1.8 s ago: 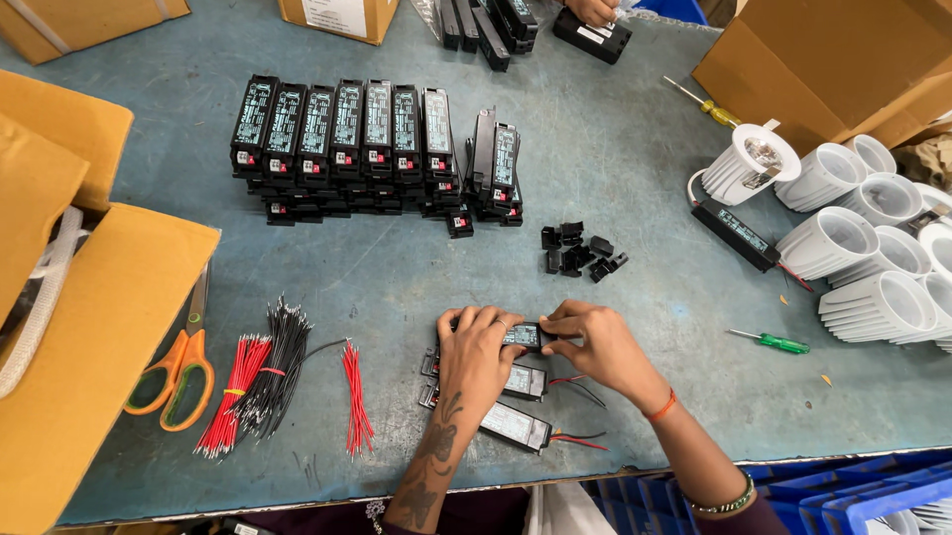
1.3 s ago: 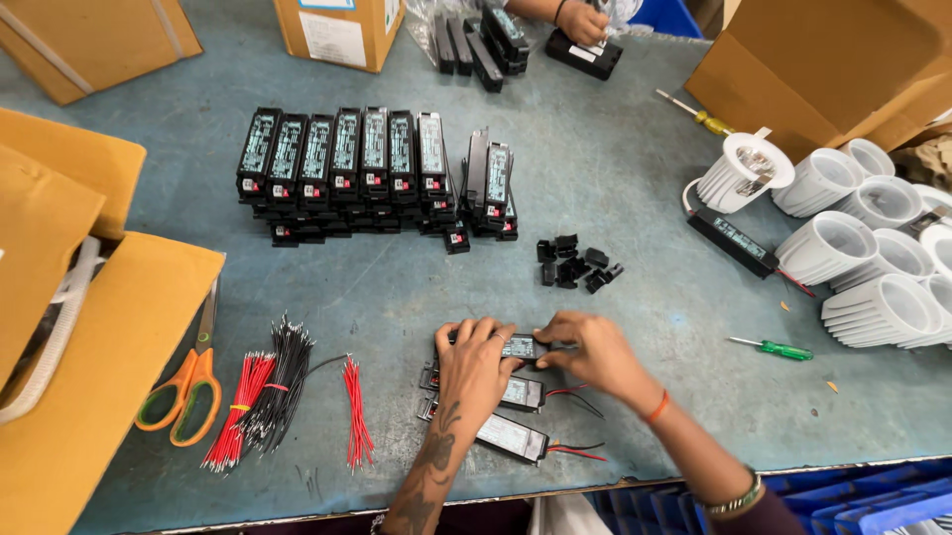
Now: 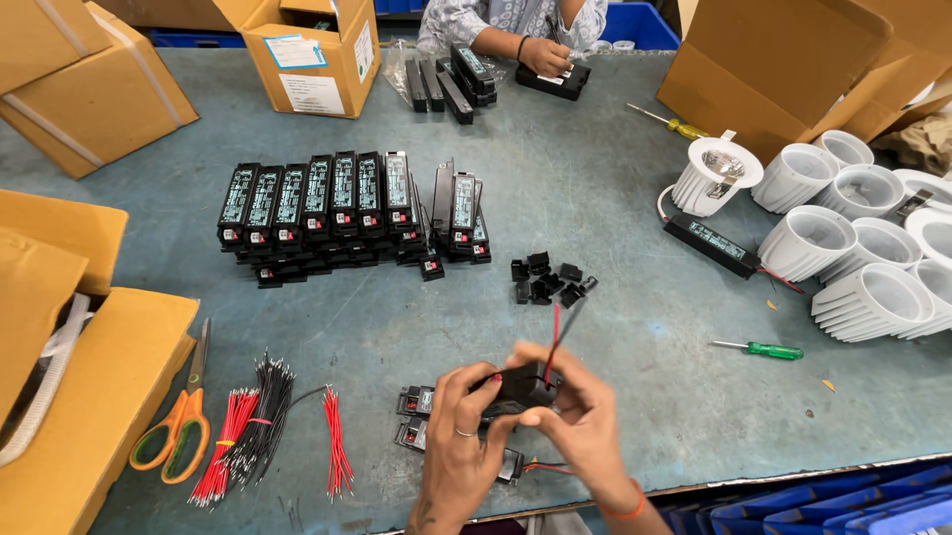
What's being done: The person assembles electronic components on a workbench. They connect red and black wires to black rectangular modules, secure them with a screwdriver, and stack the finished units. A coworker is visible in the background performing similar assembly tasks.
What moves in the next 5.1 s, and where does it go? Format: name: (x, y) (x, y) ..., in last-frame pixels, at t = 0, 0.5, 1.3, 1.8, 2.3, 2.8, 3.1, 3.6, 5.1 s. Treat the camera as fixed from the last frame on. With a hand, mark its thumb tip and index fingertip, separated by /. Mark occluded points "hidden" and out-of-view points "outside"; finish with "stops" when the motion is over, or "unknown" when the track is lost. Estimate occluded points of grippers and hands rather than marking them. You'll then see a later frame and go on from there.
black module with wires: (518, 388) (514, 397) (501, 405) (496, 434) (510, 371) (485, 375) (476, 373) (469, 387) hidden
black module with wires: (424, 401) (424, 401) (424, 401) (424, 401) (424, 401) (424, 401) (424, 401) (404, 433) hidden
black module with wires: (419, 435) (419, 435) (419, 435) (419, 435) (419, 435) (419, 435) (419, 435) (406, 495) hidden
left hand: (521, 413)/(495, 376) (502, 438)/(487, 375) (551, 473)/(552, 472) (536, 481)/(514, 396) (494, 401)/(491, 354) (470, 377)/(475, 343) (392, 438)/(390, 410) (520, 494)/(535, 466) outside
right hand: (522, 410)/(531, 348) (507, 425)/(515, 370) (502, 449)/(505, 396) (500, 466)/(507, 410) (570, 350)/(537, 330) (519, 457)/(536, 349) (536, 456)/(538, 397) (523, 488)/(505, 442) (555, 421)/(559, 409)

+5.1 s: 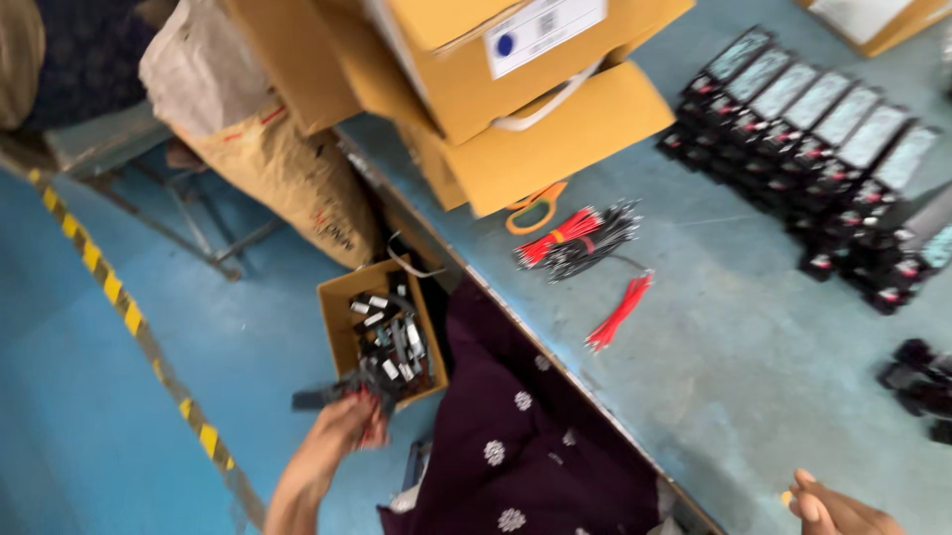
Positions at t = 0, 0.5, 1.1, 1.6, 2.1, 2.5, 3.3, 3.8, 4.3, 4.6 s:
black rectangular module: hidden hidden hidden hidden hidden hidden (890, 258) (777, 407) (787, 403) (767, 417)
black rectangular module: hidden hidden hidden hidden hidden hidden (915, 270) (815, 396) (825, 393) (807, 407)
left hand: (368, 404)/(375, 423) (393, 390)/(397, 391) (408, 389)/(413, 393) (363, 377)/(350, 366) (649, 319)/(664, 305) (723, 363)/(726, 364) (716, 347)/(726, 326) (751, 410)/(800, 371) (749, 415)/(814, 355) (747, 442)/(817, 391)
right hand: (799, 488)/(806, 483) (715, 462)/(723, 458) (686, 462)/(691, 452) (680, 454)/(688, 444) (892, 382)/(900, 374) (936, 223)/outside (860, 287)/outside (816, 423)/(848, 389) (856, 438)/(860, 413) (858, 448)/(845, 402)

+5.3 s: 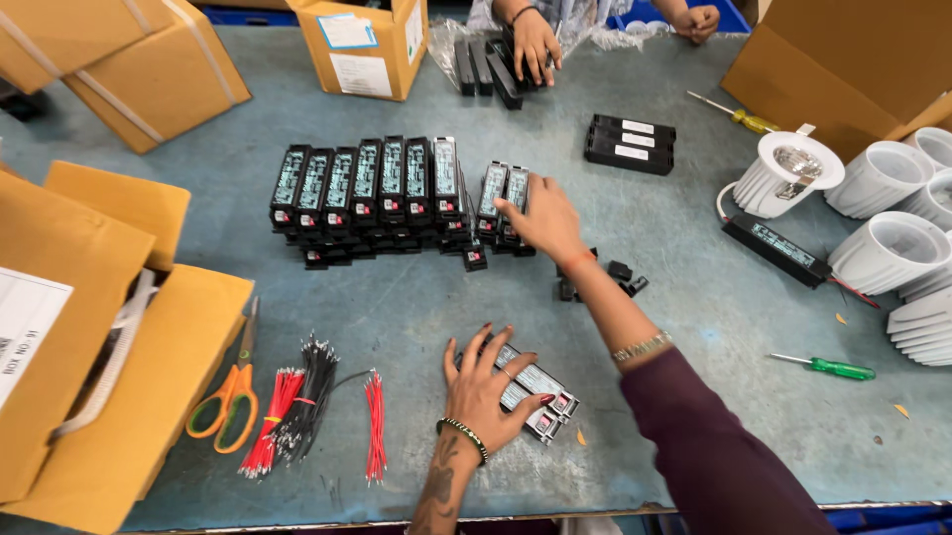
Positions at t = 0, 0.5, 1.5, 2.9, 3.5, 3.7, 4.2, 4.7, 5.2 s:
black rectangular module: (524, 409) (519, 406) (510, 435) (470, 403) (471, 416) (472, 413) (489, 437) (483, 432) (478, 409)
black rectangular module: (537, 380) (531, 382) (525, 405) (498, 390) (497, 403) (497, 401) (507, 404) (496, 398) (500, 394)
black rectangular module: (491, 198) (487, 192) (526, 372) (521, 371) (525, 382) (521, 382) (526, 386) (513, 376) (514, 375)
black rectangular module: (515, 198) (508, 183) (549, 364) (562, 375) (556, 384) stops
black rectangular module: hidden hidden (499, 220) (546, 253) (574, 359) stops
black rectangular module: hidden hidden (522, 221) (569, 248) (598, 353) (593, 355) (598, 359) (598, 359) (589, 354)
pile of black plastic caps: (610, 278) (610, 278) (610, 278) (610, 278) (610, 278) (610, 278) (600, 282) (641, 286) (649, 283)
left hand: (551, 400)/(533, 358) (541, 399)/(528, 363) (532, 375)/(507, 331) (551, 384)/(553, 347) (549, 396)/(545, 352) (546, 400)/(543, 352) (527, 393)/(512, 347) (506, 397)/(485, 350) (530, 400)/(483, 353)
right hand: (497, 201)/(531, 177) (493, 210)/(518, 172) (546, 345)/(541, 317) (567, 284)/(578, 226) (586, 389)/(598, 328) (580, 381)/(589, 327) (545, 278)/(549, 246) (604, 273)/(602, 241) (569, 365)/(564, 319)

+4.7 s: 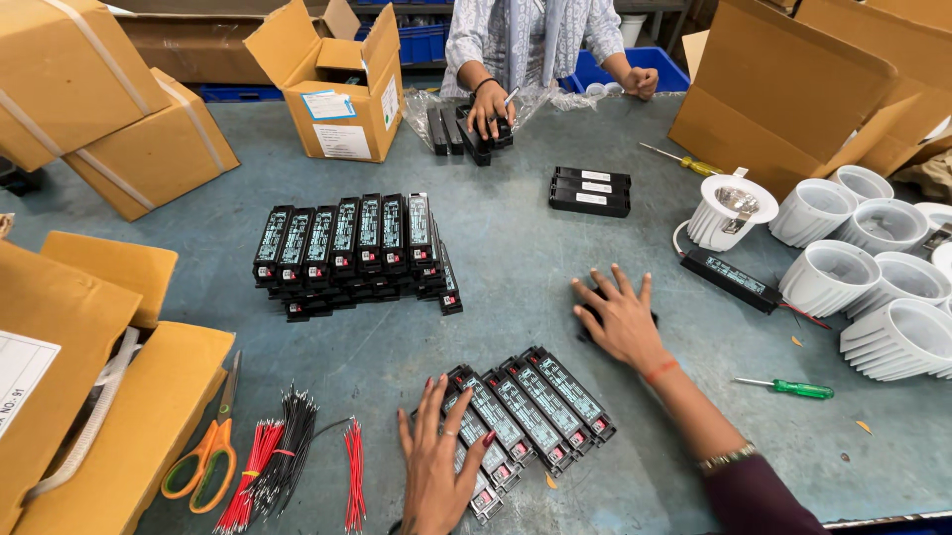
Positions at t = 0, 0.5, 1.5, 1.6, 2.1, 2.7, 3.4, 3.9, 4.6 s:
black rectangular module: (464, 473) (458, 449) (436, 426) (436, 425) (435, 418) (445, 432) stops
black rectangular module: (476, 437) (480, 433) (468, 425) (468, 423) (467, 415) stops
left hand: (487, 436)/(464, 390) (510, 438)/(462, 392) (527, 490)/(496, 408) (522, 480)/(495, 406) (519, 473)/(495, 400) (494, 479)/(425, 397) (533, 417)/(481, 350) (536, 425)/(485, 354) (486, 417)/(424, 381)
right hand: (577, 312)/(574, 281) (546, 401)/(540, 356) (539, 490)/(522, 414) (538, 487)/(522, 414) (537, 478)/(524, 413) (576, 402)/(571, 354) (539, 473)/(540, 383) (539, 472)/(538, 385) (537, 476)/(563, 359)

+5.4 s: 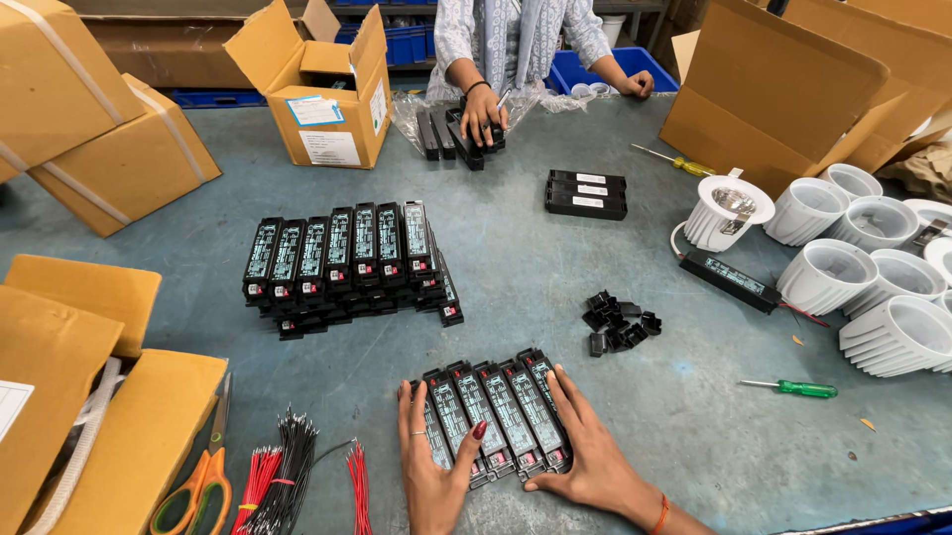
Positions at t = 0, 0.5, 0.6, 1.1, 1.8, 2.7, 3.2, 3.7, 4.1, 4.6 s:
small bunch of red wires: (359, 487) (359, 487) (359, 487) (359, 487) (359, 487) (359, 487) (359, 487) (340, 476) (355, 462) (342, 458)
left hand: (479, 427)/(417, 385) (471, 421)/(418, 381) (464, 419)/(416, 382) (388, 484)/(363, 449) (367, 495)/(327, 464) (220, 527)/(200, 513) outside (356, 489)/(330, 499) (351, 487)/(341, 493) (334, 485)/(325, 492)
right hand: (526, 490)/(553, 373) (523, 488)/(554, 374) (522, 488)/(554, 373) (528, 462)/(556, 374) (528, 454)/(553, 371) (531, 458)/(556, 376) (535, 450)/(554, 373) (530, 451)/(549, 373) (527, 454)/(549, 373) (526, 458)/(550, 376)

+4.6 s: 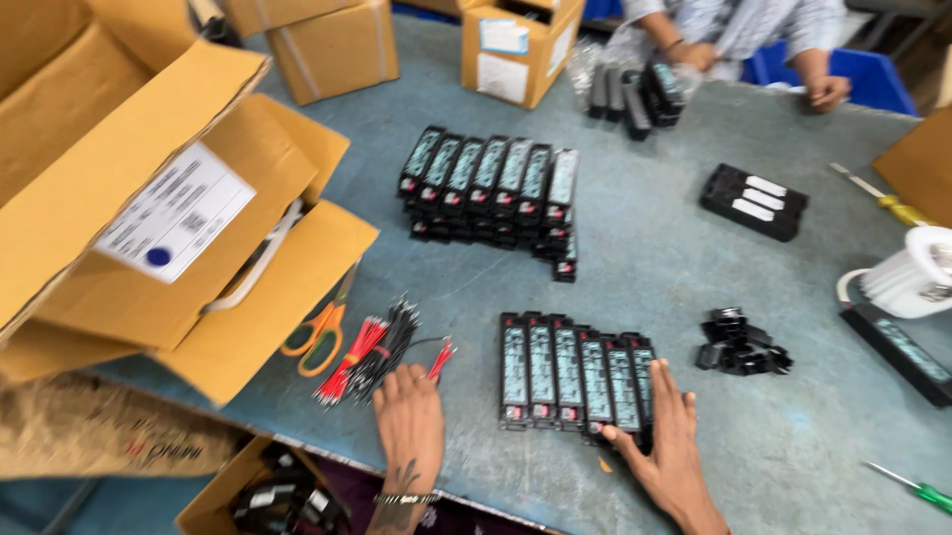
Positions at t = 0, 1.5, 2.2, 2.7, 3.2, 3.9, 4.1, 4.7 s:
small bunch of red wires: (442, 360) (425, 372) (412, 384) (426, 389) (429, 397) (402, 446) stops
small bunch of black wires: hidden hidden hidden (376, 377) (382, 366) (431, 328) (423, 326) (492, 340)
banded bundle of black wires: (385, 346) (376, 367) (371, 344) (372, 328) (372, 338) stops
left hand: (430, 379)/(420, 381) (442, 380)/(429, 374) (441, 381)/(427, 379) (442, 387)/(428, 375) (437, 390)/(427, 380) (437, 354)/(426, 329) (440, 342)/(457, 337) (491, 337)/(513, 345)
right hand: (606, 430)/(659, 366) (382, 361)/(353, 353) (405, 364)/(385, 353) (407, 361)/(408, 351) (411, 351)/(402, 341) (444, 341)/(445, 358) (446, 357)/(447, 367) (567, 330)/(530, 326)

